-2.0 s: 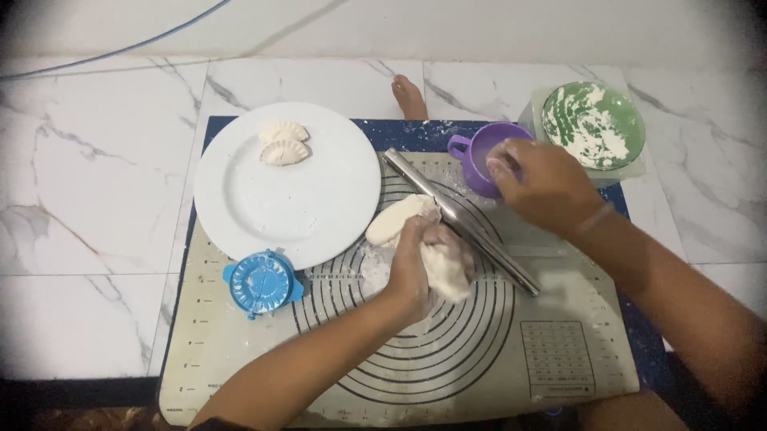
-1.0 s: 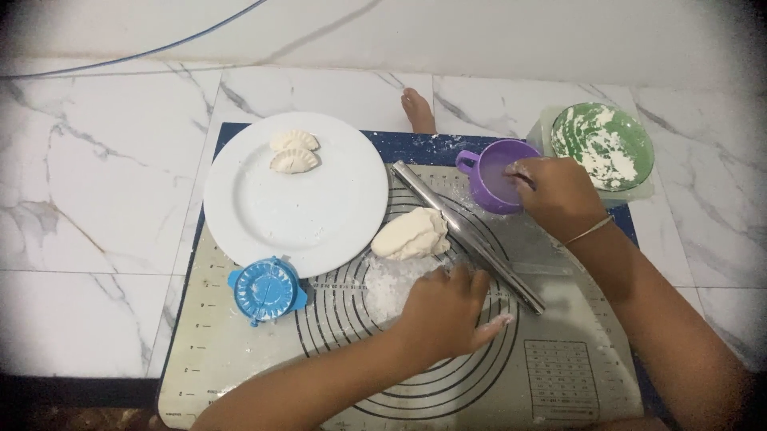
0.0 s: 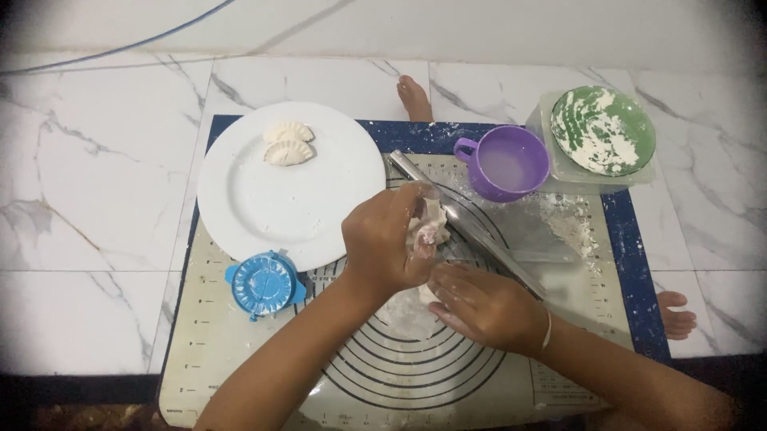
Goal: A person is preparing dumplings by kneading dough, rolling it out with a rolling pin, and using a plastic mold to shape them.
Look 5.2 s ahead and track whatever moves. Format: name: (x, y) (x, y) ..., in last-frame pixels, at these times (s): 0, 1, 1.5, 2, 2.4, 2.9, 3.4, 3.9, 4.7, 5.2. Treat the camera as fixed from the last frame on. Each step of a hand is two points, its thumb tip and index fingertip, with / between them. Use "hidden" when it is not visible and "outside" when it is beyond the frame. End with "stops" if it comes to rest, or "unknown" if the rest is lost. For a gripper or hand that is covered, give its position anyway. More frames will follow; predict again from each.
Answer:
small lump of white dough: (434, 291) hidden hidden (424, 292) (434, 265) (421, 309) (426, 315) (426, 314) hidden hidden
left hand: (435, 230)/(429, 193) (441, 214)/(425, 186) (444, 218)/(425, 187) (443, 211)/(424, 181) (440, 209)/(421, 184) stops
right hand: (431, 306)/(432, 284) (390, 282)/(407, 272) (388, 277)/(418, 276) (400, 290)/(420, 281) (442, 283)/(444, 263) (417, 330)/(417, 292) (447, 305)/(429, 289) (424, 301)/(433, 279) (385, 335)/(396, 309) (374, 304)/(384, 299)

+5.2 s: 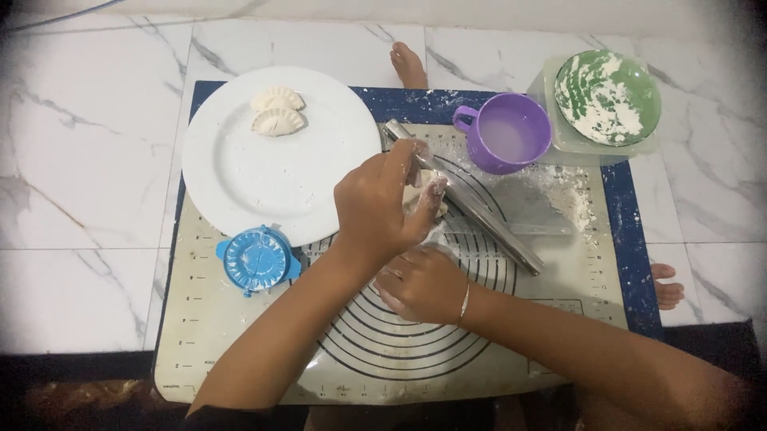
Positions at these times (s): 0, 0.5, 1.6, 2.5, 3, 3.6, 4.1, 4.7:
small lump of white dough: hidden (394, 288) (438, 291) (418, 287) (406, 284) (422, 258) (432, 290) hidden
right hand: (374, 281)/(384, 276) (368, 270)/(386, 274) (438, 316)/(427, 262) (390, 281)/(402, 279) (383, 267)/(397, 270) (406, 264)/(420, 273) (442, 303)/(427, 279) (386, 316)/(401, 292)

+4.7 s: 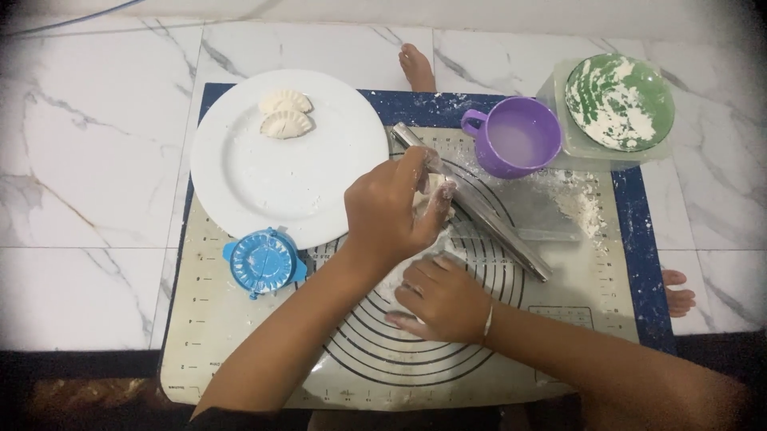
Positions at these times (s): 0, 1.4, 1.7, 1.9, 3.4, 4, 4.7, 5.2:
small lump of white dough: hidden (433, 268) (453, 255) (437, 276) (406, 289) (405, 284) (436, 267) (428, 283)
left hand: (451, 184)/(433, 160) (448, 181)/(430, 156) (453, 185)/(434, 159) (454, 183)/(433, 158) (452, 183)/(435, 166) (452, 179)/(433, 166) (455, 181)/(433, 173) (459, 186)/(434, 178)
right hand: (390, 316)/(405, 293) (405, 274)/(429, 276) (447, 263)/(454, 255) (443, 288)/(442, 260) (378, 277)/(397, 272) (377, 274)/(399, 268) (438, 282)/(439, 245) (415, 342)/(403, 286)

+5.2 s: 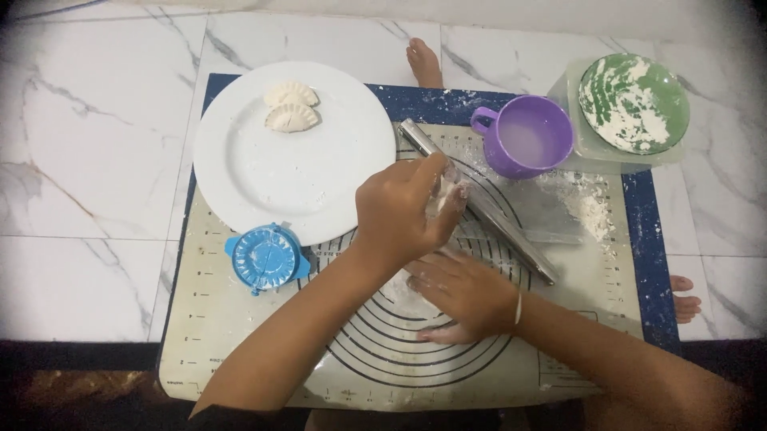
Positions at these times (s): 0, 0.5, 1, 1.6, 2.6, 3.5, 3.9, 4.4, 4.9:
small lump of white dough: (432, 281) (424, 298) (415, 292) (421, 285) (450, 287) (450, 282) (438, 285) (423, 287) (408, 290)
right hand: (418, 340)/(407, 284) (400, 301)/(407, 282) (390, 281)/(399, 275) (403, 294)/(420, 280) (484, 315)/(447, 248) (469, 314)/(466, 282) (407, 319)/(409, 282) (387, 289)/(399, 279) (380, 278)/(396, 272)

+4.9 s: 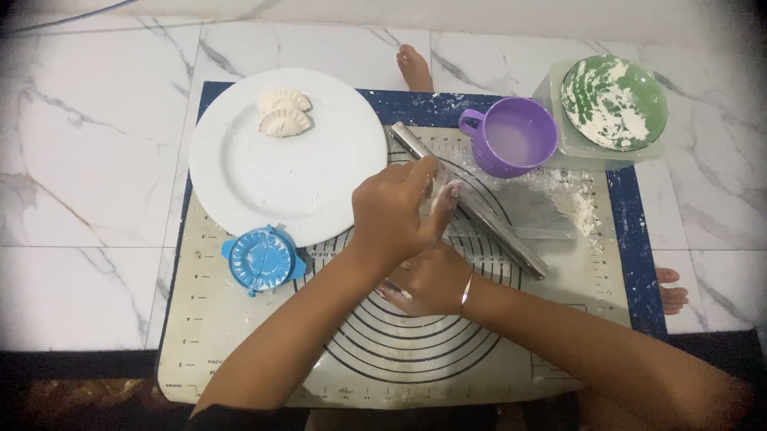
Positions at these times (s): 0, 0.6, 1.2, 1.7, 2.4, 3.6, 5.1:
small lump of white dough: (405, 291) (415, 277) (442, 296) (426, 321) (411, 312) (460, 260) (413, 284)
right hand: (377, 280)/(392, 274) (400, 286)/(413, 278) (424, 330)/(428, 261) (397, 324)/(407, 290) (388, 296)/(397, 292) (453, 275)/(460, 241) (391, 281)/(405, 266)

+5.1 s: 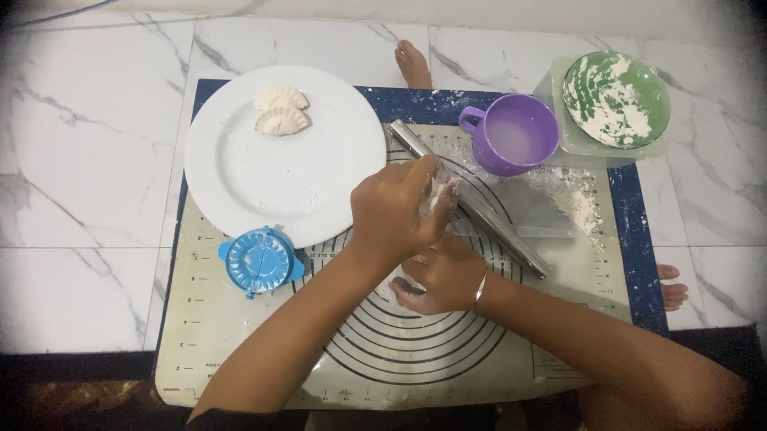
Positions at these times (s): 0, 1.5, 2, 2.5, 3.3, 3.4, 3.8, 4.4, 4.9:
small lump of white dough: (413, 284) hidden hidden (396, 284) (399, 281) (401, 279) (455, 264) (424, 308) (409, 297)
left hand: (460, 185)/(435, 175) (447, 180)/(429, 174) (454, 178)/(433, 179) (451, 180)/(433, 177) (451, 185)/(443, 186) (448, 180)/(453, 193) (424, 158)/(444, 165) (424, 162)/(447, 159) (422, 155)/(448, 168)
right hand: (392, 281)/(406, 266) (417, 313)/(413, 271) (388, 310)/(398, 275) (375, 289)/(396, 276) (375, 281)/(396, 280) (377, 278)/(398, 278) (450, 252)/(442, 220) (405, 312)/(408, 287) (384, 288)/(403, 284)

